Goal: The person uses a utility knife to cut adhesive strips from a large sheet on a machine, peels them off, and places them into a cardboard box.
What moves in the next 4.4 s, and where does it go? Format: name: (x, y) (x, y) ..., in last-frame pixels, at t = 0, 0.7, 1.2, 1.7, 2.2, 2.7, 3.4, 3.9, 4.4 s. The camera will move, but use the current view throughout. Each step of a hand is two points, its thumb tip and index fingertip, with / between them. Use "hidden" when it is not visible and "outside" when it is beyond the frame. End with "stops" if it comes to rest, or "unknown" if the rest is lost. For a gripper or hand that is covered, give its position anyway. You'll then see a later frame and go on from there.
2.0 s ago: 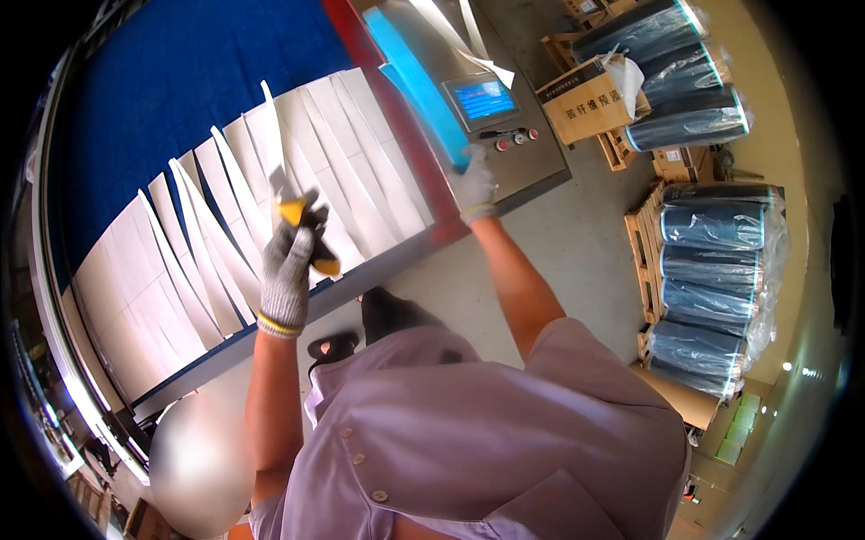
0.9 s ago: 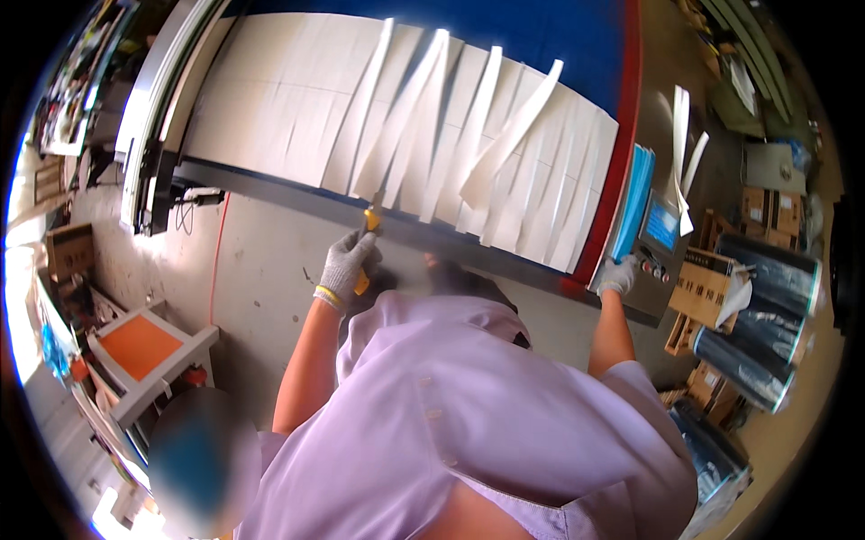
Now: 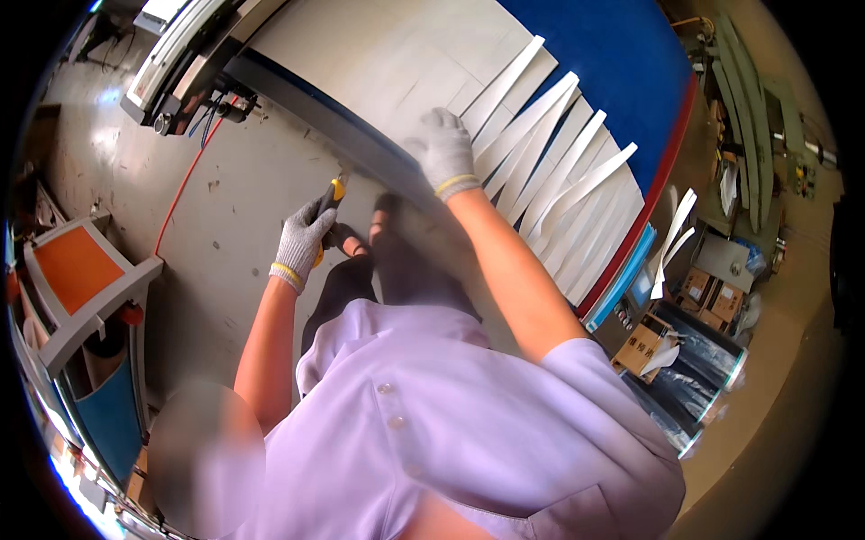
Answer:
yellow and black utility knife: (330, 202) (366, 167) (373, 160) (378, 147) (385, 119) (406, 109) (408, 114) (392, 123) (400, 114)
left hand: (332, 210)/(333, 202) (368, 180)/(365, 177) (372, 173)/(370, 171) (379, 156)/(378, 155) (392, 130)/(386, 130) (419, 122)/(411, 129) (418, 126)/(410, 131) (395, 128)/(396, 132) (411, 132)/(401, 127)
right hand: (411, 139)/(429, 121) (396, 151)/(420, 122) (427, 149)/(430, 121) (419, 147)/(424, 120) (416, 147)/(424, 126) (419, 149)/(428, 123) (422, 150)/(429, 122) (420, 147)/(427, 123) (424, 131)/(431, 117)

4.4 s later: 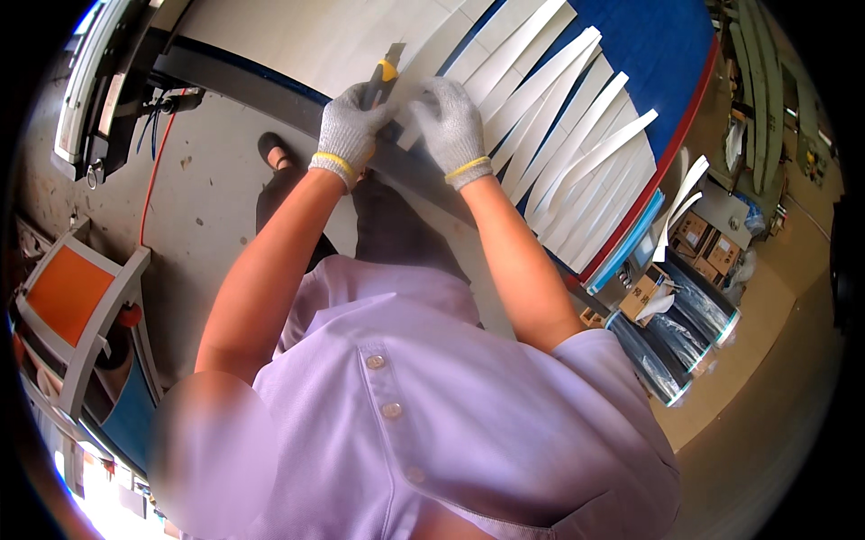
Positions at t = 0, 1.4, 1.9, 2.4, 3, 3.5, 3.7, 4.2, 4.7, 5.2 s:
yellow and black utility knife: (381, 81) (387, 83) (378, 73) (360, 99) (336, 134) (300, 107) (331, 61) (360, 52) (358, 55) (318, 79)
bunch of blue adhesive strips: (435, 54) (460, 59) (469, 50) (465, 17) (433, 17) (421, 23) (422, 18) (425, 18) (418, 24) outside
left hand: (396, 105)/(384, 96) (393, 86)/(392, 96) (397, 88)/(392, 92) (363, 123)/(357, 112) (337, 153)/(331, 147) (325, 124)/(312, 126) (364, 78)/(345, 84) (392, 63)/(378, 71) (380, 75)/(366, 74) (326, 93)/(314, 94)
right hand: (413, 104)/(422, 85) (464, 89)/(454, 90) (464, 90)/(459, 91) (449, 74)/(439, 55) (393, 66)/(359, 42) (405, 61)/(374, 37) (414, 64)/(384, 34) (413, 76)/(390, 41) (422, 74)/(400, 41) (445, 2)/outside

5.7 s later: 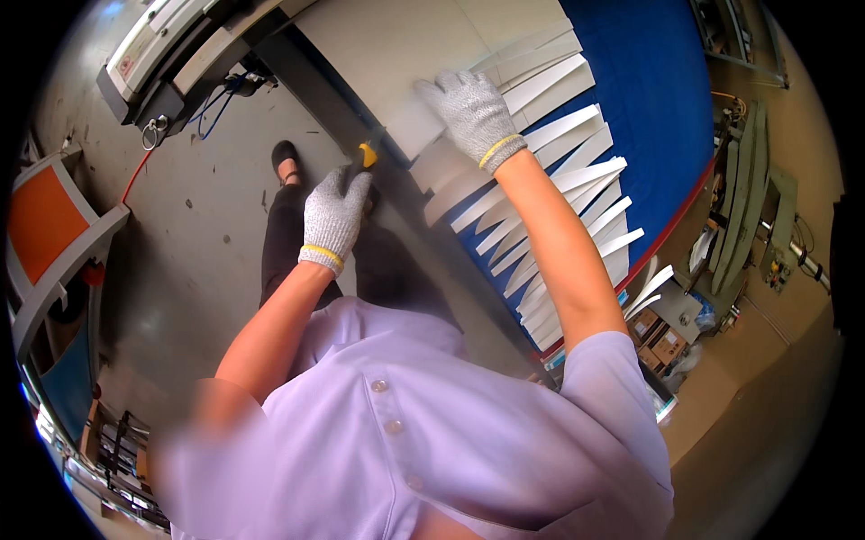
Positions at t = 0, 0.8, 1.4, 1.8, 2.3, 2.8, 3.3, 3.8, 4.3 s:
yellow and black utility knife: (362, 163) (380, 154) (416, 92) (410, 98) (421, 107) (453, 123) (453, 126) (453, 134) (453, 135)
bunch of blue adhesive strips: (493, 66) (483, 75) (485, 71) (497, 77) (473, 94) (485, 119) (485, 127) (489, 148) (486, 163)
left hand: (365, 175)/(358, 177) (379, 172)/(367, 162) (444, 136)/(418, 107) (430, 128)/(411, 110) (437, 107)/(437, 122) (472, 132)/(462, 140) (471, 139)/(457, 142) (470, 150)/(455, 156) (475, 156)/(452, 153)
right hand: (444, 104)/(424, 85) (457, 120)/(432, 87) (462, 119)/(460, 77) (474, 119)/(466, 81) (451, 141)/(450, 109) (452, 187)/(449, 163) (446, 193)/(443, 168) (451, 206)/(457, 184) (445, 221)/(455, 202)

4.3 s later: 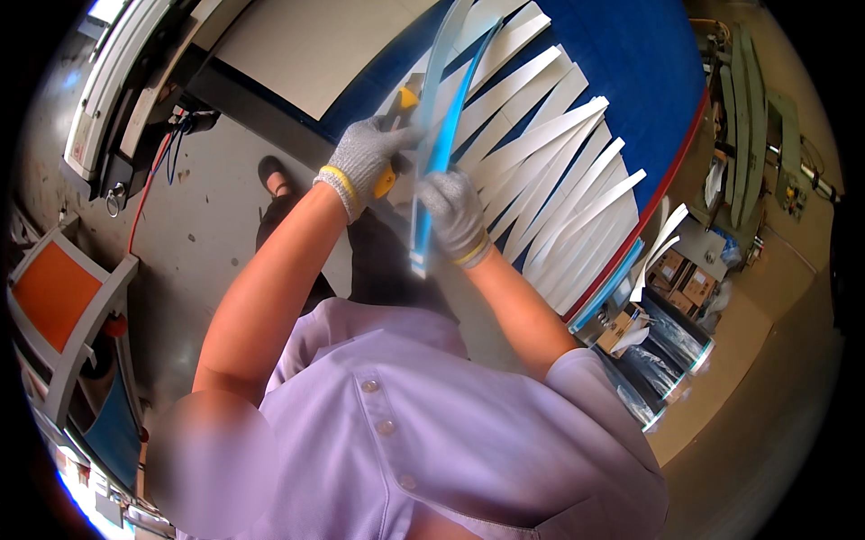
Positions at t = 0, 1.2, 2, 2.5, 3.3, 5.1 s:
yellow and black utility knife: (400, 115) (411, 132) (419, 126) (429, 141) (422, 138) (412, 142)
bunch of blue adhesive strips: (441, 135) (438, 136) (446, 136) (461, 137) (462, 137) (453, 138)
left hand: (426, 131)/(407, 133) (426, 139)/(419, 153) (442, 146)/(425, 149) (454, 174)/(427, 164) (446, 167)/(421, 161) (434, 172)/(412, 160)
right hand: (413, 205)/(413, 184) (404, 211)/(399, 193) (430, 203)/(425, 175) (459, 152)/(444, 152) (456, 150)/(441, 151) (446, 152)/(434, 152)

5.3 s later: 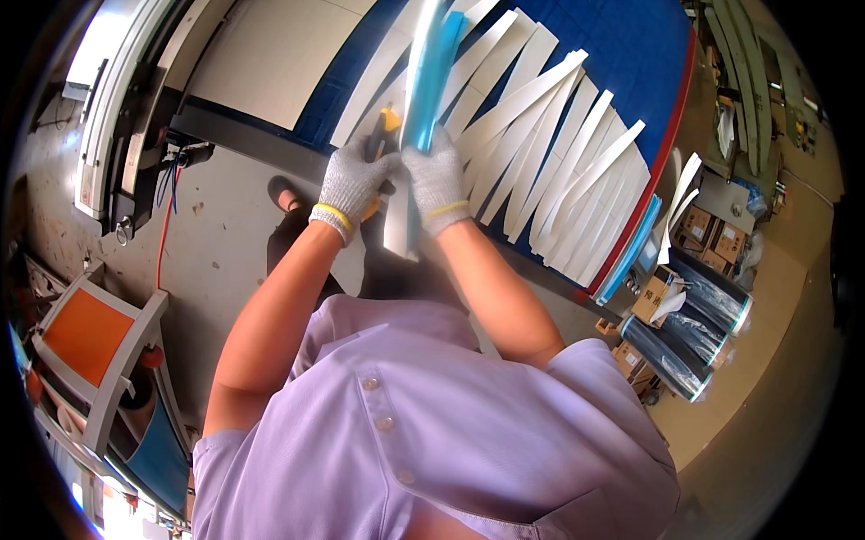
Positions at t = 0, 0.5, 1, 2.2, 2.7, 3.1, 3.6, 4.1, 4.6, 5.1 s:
yellow and black utility knife: (384, 131) (380, 124) (280, 108) (600, 244) (576, 238) (453, 277) (340, 274) (246, 158) (263, 156) (261, 150)
bunch of blue adhesive strips: (424, 116) (418, 119) (562, 146) (641, 240) stops
long white backing strip: (408, 108) (397, 162) (310, 71) (621, 216) (657, 217) (652, 183) (676, 216) (678, 196) stops
blue adhesive strip with white backing: hidden hidden hidden hidden hidden hidden (358, 21) (358, 21) (341, 23) (334, 27)
left hand: (403, 154)/(390, 153) (407, 147)/(392, 148) (301, 120)/(301, 111) (607, 250)/(600, 244) (581, 246)/(568, 242) (461, 283)/(452, 276) (346, 274)/(348, 269) (253, 167)/(260, 162) (264, 169)/(262, 169) (263, 167)/(262, 166)
right hand: (407, 141)/(411, 126) (404, 144)/(407, 127) (539, 190)/(550, 158) (599, 258)/(595, 245) (636, 236)/(634, 231) (636, 200)/(635, 197) (681, 177)/(686, 187) (305, 111)/(291, 93) (298, 115)/(277, 88) (279, 122)/(276, 78)

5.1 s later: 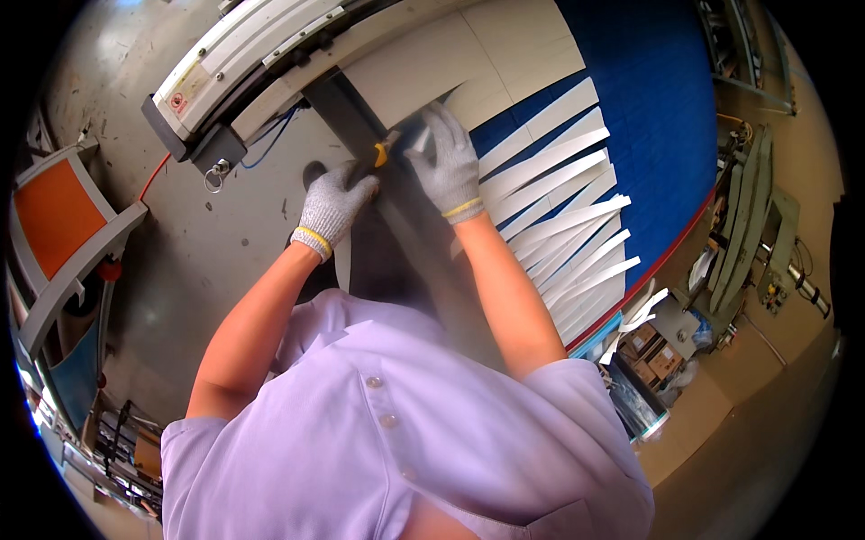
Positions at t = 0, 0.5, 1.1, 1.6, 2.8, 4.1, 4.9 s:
yellow and black utility knife: (372, 161) (377, 165) (376, 165) (375, 165) (369, 157) (348, 142) (351, 136)
blue adhesive strip with white backing: (493, 101) (495, 104) (493, 105) (492, 105) (496, 97) (471, 68) (465, 62)
left hand: (373, 181)/(359, 171) (372, 185)/(363, 178) (376, 185)/(359, 169) (371, 181)/(357, 170) (368, 173)/(353, 164) (350, 158)/(339, 150) (347, 155)/(336, 143)
right hand: (407, 152)/(428, 114) (404, 152)/(423, 110) (406, 152)/(418, 118) (406, 145)/(420, 120) (465, 145)/(451, 130) (405, 115)/(393, 84) (403, 109)/(392, 82)

